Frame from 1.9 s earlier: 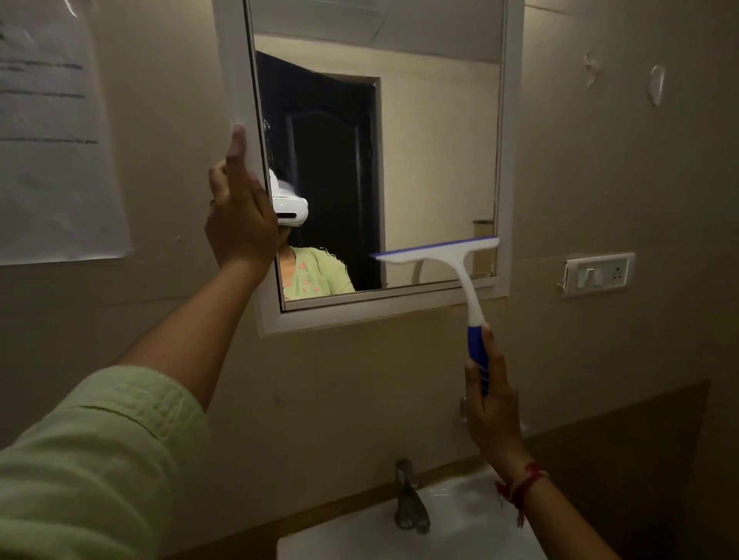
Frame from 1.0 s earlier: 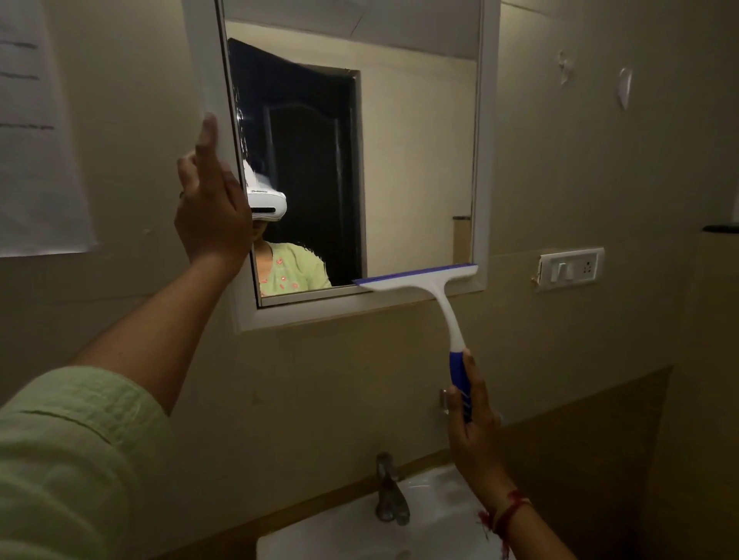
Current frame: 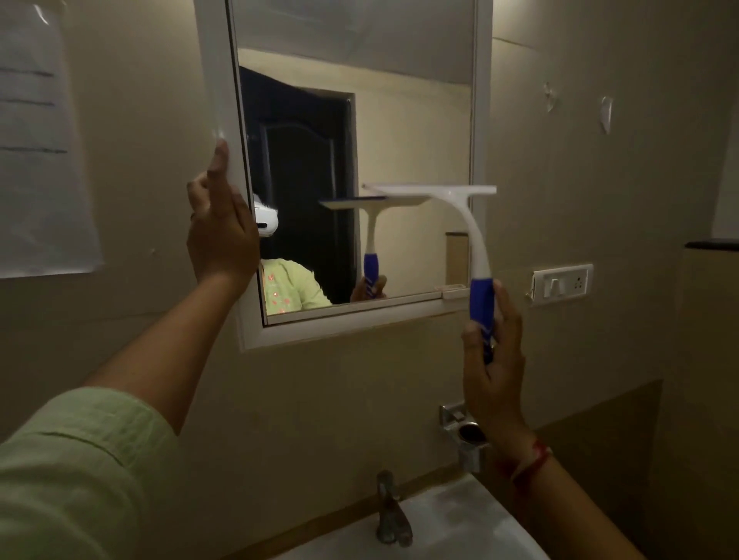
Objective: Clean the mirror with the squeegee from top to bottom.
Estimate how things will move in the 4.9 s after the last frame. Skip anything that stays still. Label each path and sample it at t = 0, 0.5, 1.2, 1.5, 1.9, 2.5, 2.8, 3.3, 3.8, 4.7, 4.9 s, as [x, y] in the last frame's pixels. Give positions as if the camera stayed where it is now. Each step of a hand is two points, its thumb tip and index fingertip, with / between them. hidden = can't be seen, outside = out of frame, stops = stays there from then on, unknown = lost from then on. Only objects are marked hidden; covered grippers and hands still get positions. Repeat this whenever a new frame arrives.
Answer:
white squeegee with blue handle: [479, 254] outside outside outside outside [348, 26] [348, 68] [350, 161] [355, 233] [364, 350] [366, 360]
right hand: [469, 324]/[494, 285] [427, 98]/[457, 17] [344, 51]/[372, 2] [341, 41]/outside [334, 52]/outside [339, 99]/[363, 45] [340, 145]/[366, 91] [343, 235]/[365, 185] [344, 306]/[364, 259] [357, 424]/[372, 377] [363, 435]/[376, 388]

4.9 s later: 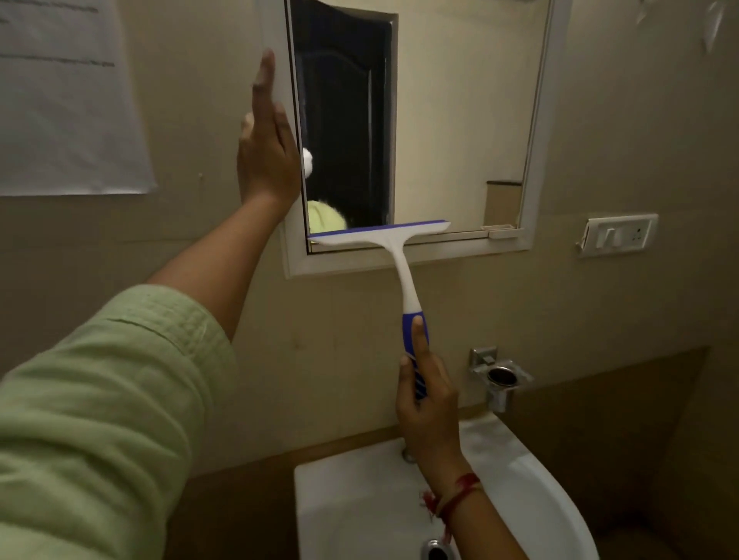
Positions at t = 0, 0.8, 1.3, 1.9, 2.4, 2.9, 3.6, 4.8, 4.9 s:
white squeegee with blue handle: [409, 291] [484, 193] outside outside outside outside [496, 90] [482, 245] [482, 254]
right hand: [402, 361]/[417, 319] [462, 272]/[492, 234] [506, 1]/outside outside outside [483, 39]/outside [481, 163]/[508, 114] [467, 311]/[489, 272] [466, 320]/[490, 279]

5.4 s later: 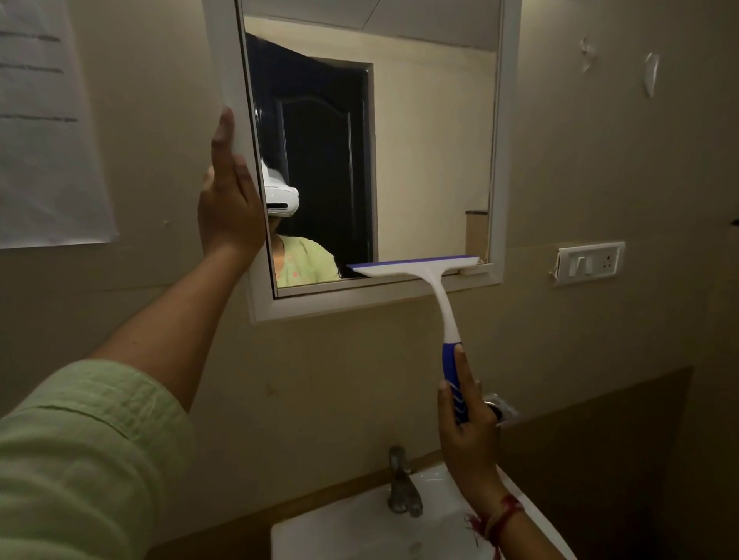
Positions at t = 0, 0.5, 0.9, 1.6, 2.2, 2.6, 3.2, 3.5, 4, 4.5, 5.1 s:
white squeegee with blue handle: [448, 322] [450, 322] [497, 138] outside outside [484, 20] [475, 172] [476, 214] [474, 281] [471, 310] [467, 322]
right hand: [440, 389]/[459, 349] [447, 390]/[463, 349] [493, 206]/[510, 166] outside [477, 41]/outside [476, 89]/[505, 37] [465, 235]/[490, 191] [464, 278]/[488, 236] [465, 348]/[490, 309] [461, 374]/[479, 334] [456, 385]/[476, 346]

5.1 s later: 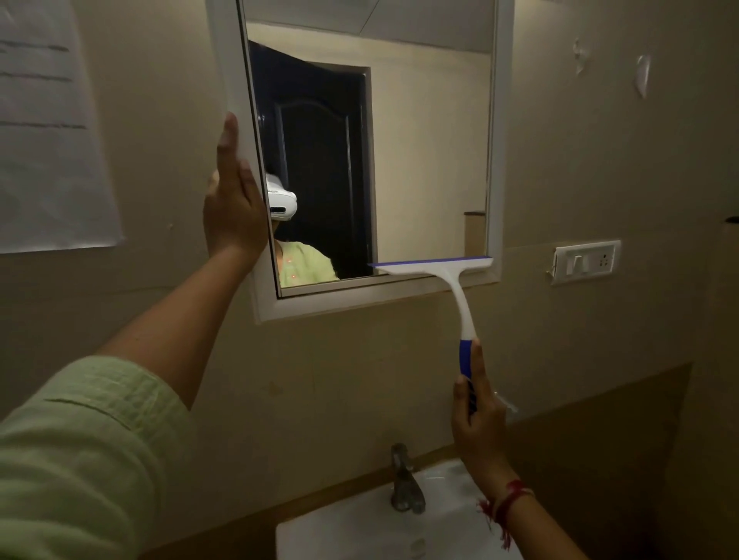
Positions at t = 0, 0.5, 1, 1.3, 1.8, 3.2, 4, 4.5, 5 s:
white squeegee with blue handle: [465, 319] [470, 314] [467, 246] [444, 177] [465, 111] [494, 58] [499, 180] [502, 271] [502, 315]
right hand: [456, 381]/[475, 343] [465, 378]/[482, 338] [463, 320]/[483, 277] [441, 259]/[461, 213] [453, 198]/[478, 152] [482, 127]/[512, 84] [488, 244]/[512, 204] [493, 333]/[512, 296] [496, 381]/[515, 342]

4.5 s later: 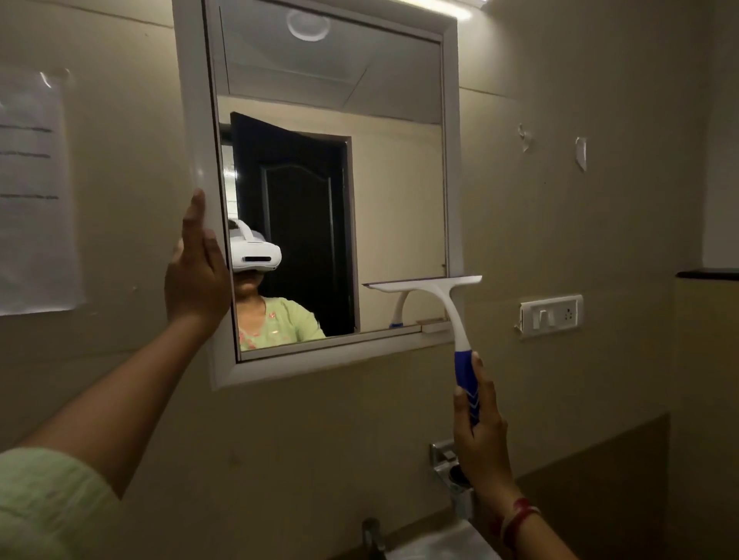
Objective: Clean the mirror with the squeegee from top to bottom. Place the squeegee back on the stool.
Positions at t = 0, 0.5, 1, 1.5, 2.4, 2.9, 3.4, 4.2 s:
white squeegee with blue handle: [460, 333] [462, 376] [446, 360] [418, 532] outside outside outside outside
left hand: [207, 231]/[197, 192] [207, 230]/[197, 192] [195, 268]/[175, 233] outside unknown
right hand: [454, 395]/[470, 357] [460, 447]/[475, 405] [463, 434]/[467, 388] outside outside outside outside outside

